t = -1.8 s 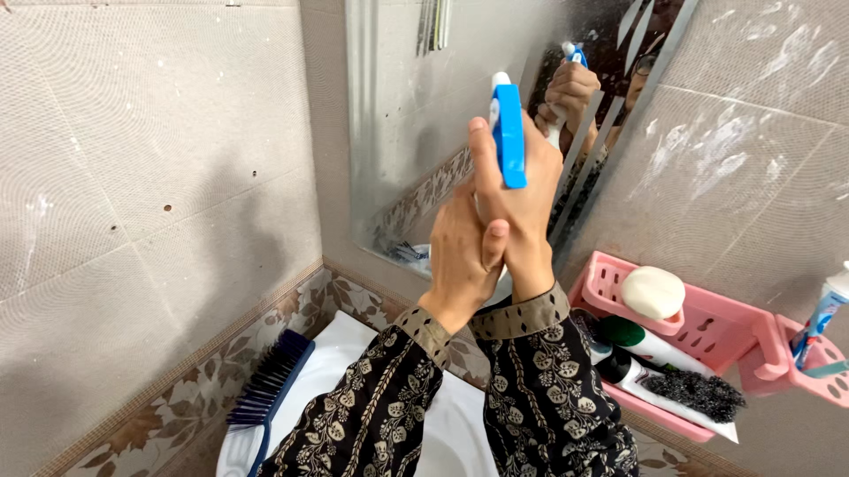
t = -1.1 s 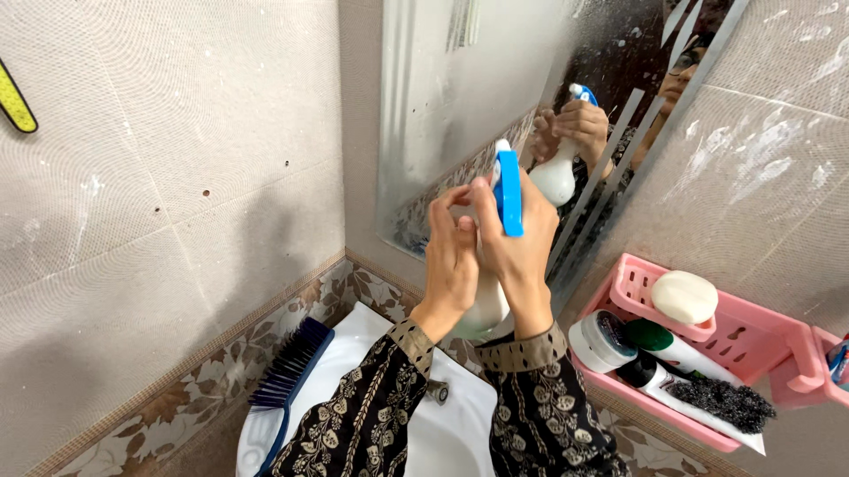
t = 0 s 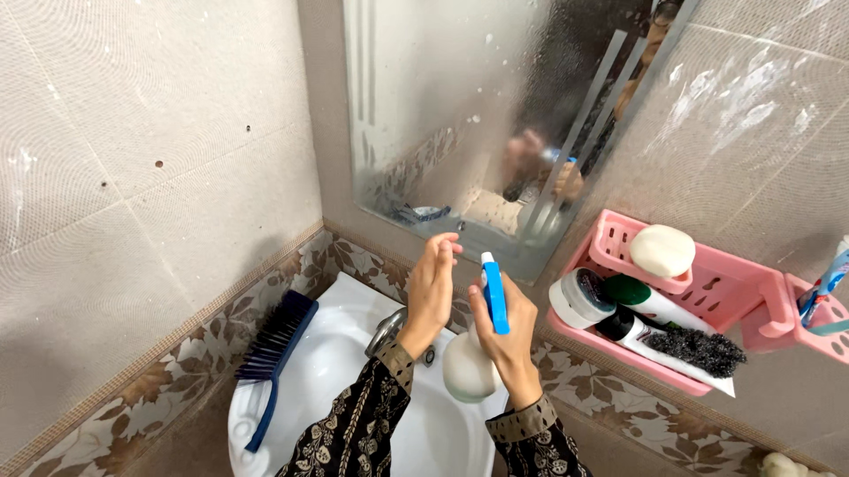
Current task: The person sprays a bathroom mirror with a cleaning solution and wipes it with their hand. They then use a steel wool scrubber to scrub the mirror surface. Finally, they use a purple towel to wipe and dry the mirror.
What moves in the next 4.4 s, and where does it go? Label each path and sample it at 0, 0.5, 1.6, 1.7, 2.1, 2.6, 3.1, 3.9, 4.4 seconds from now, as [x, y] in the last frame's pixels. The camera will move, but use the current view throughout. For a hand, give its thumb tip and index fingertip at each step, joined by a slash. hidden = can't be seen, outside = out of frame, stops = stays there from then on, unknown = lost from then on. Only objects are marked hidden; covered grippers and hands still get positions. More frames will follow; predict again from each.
white spray bottle with blue trigger head: [483, 334] [483, 384] [471, 223] [461, 251] [462, 334] [482, 355] [485, 347] [452, 354] [495, 339]
left hand: [444, 244]/[455, 238] [422, 262]/[431, 258] [438, 225]/[456, 221] [428, 225]/[449, 222] [413, 239]/[429, 238] [450, 236]/[450, 218] [485, 349]/[478, 312] [450, 363]/[446, 339] [476, 360]/[475, 336]
right hand: [474, 287]/[483, 286] [477, 338]/[482, 337] [463, 174]/[471, 173] [454, 203]/[462, 203] [460, 292]/[463, 292] [472, 330]/[485, 312] [479, 341]/[490, 316] [443, 355]/[451, 335] [492, 336]/[501, 326]

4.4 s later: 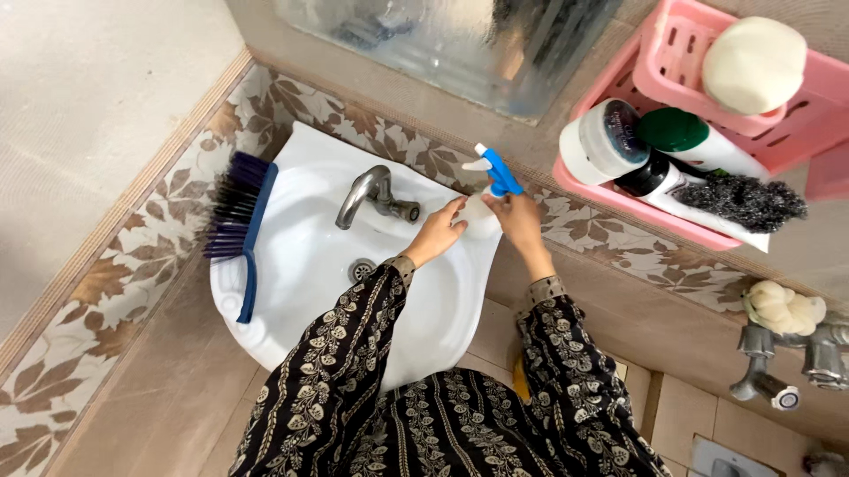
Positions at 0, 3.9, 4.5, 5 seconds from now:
white spray bottle with blue trigger head: [487, 193] [451, 191] stops
left hand: [467, 223]/[465, 196] outside outside outside

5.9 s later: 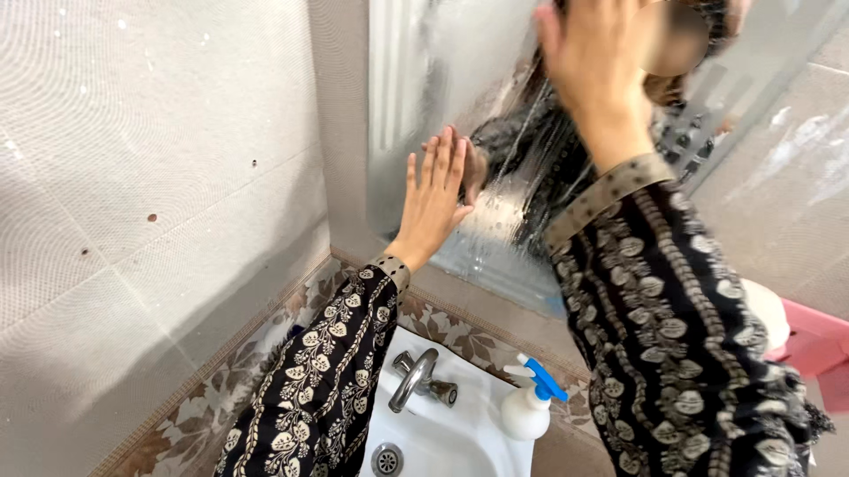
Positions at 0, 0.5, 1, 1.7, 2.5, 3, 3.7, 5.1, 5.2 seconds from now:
left hand: [475, 213]/[458, 142] [458, 223]/[444, 164] [422, 227]/[419, 176] [374, 200]/[361, 162] [379, 211]/[369, 170] [419, 214]/[411, 170] [480, 213]/[482, 166] [559, 313]/[599, 301] [551, 307]/[596, 303]

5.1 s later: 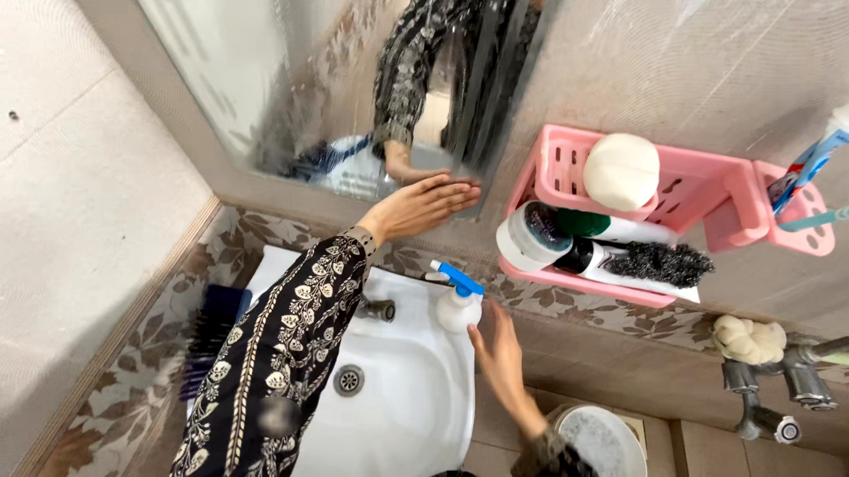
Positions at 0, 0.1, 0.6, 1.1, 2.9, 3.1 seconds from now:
white spray bottle with blue trigger head: [459, 299] [459, 299] [446, 323] [436, 326] [491, 287] [491, 294]
left hand: [448, 220]/[479, 199] [441, 216]/[477, 202] [425, 233]/[447, 205] [437, 216]/[488, 227] [511, 124]/[548, 51] [515, 54]/outside
right hand: [471, 324]/[492, 300] [463, 315]/[487, 283] [427, 304]/[431, 291] [420, 297]/[434, 264] [511, 233]/[502, 226] [514, 247]/[505, 228]

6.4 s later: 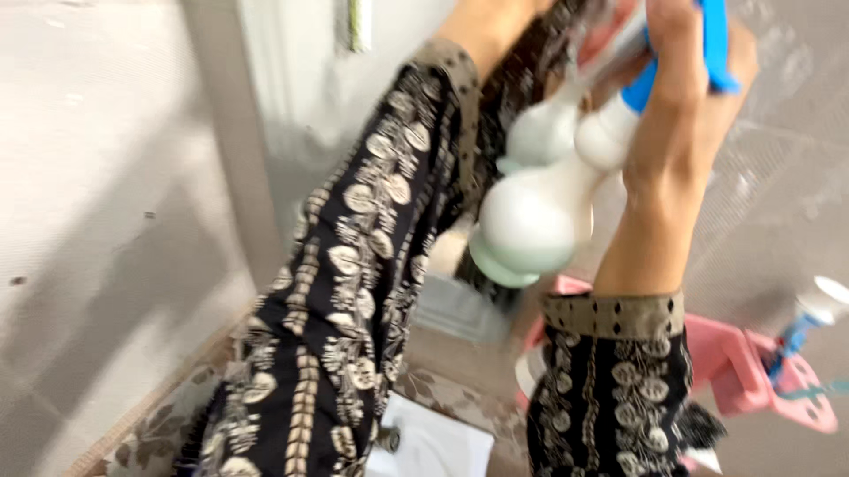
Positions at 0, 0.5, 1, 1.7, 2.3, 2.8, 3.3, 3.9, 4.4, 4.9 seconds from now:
white spray bottle with blue trigger head: [581, 166] [498, 158] [443, 132] [409, 152] [394, 161] [418, 211] [440, 306] [444, 344] [428, 340] [402, 338]
right hand: [683, 13]/[622, 43] [539, 23]/[511, 29] [465, 1]/[441, 26] [418, 27]/[401, 37] [395, 43]/[381, 48] [429, 117]/[416, 123] [449, 241]/[439, 221] [447, 285]/[441, 260] [428, 287]/[424, 256] [404, 287]/[399, 263]

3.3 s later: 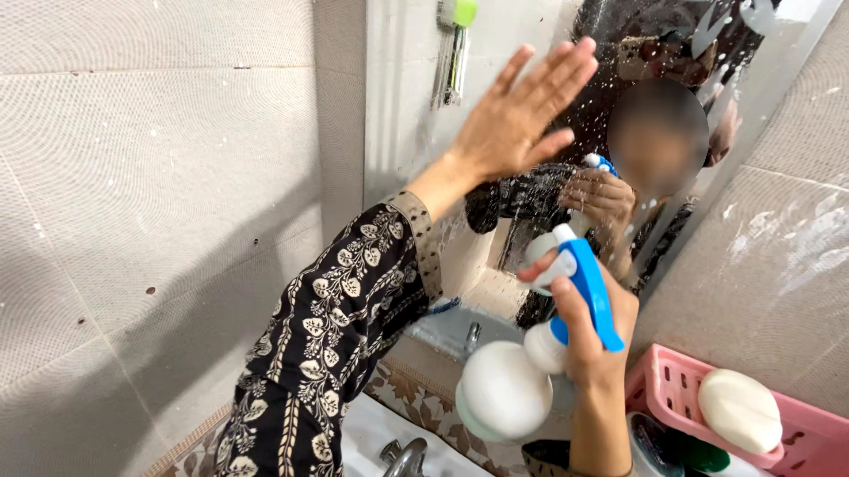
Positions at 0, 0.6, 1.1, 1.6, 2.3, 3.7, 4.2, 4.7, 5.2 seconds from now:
white spray bottle with blue trigger head: [541, 350] [539, 392] [519, 383] [493, 376] [476, 382] [468, 425] [485, 440] [473, 453] [474, 452]
left hand: [561, 120]/[564, 52] [527, 172]/[519, 117] [410, 131]/[371, 92] [430, 67]/[406, 29] unknown
right hand: [562, 282]/[547, 258] [551, 329]/[540, 300] [527, 326]/[520, 291] [503, 323]/[493, 295] [480, 329]/[472, 306] [466, 381]/[461, 370] [486, 394]/[481, 380] [460, 399]/[460, 401] [466, 405]/[467, 405]

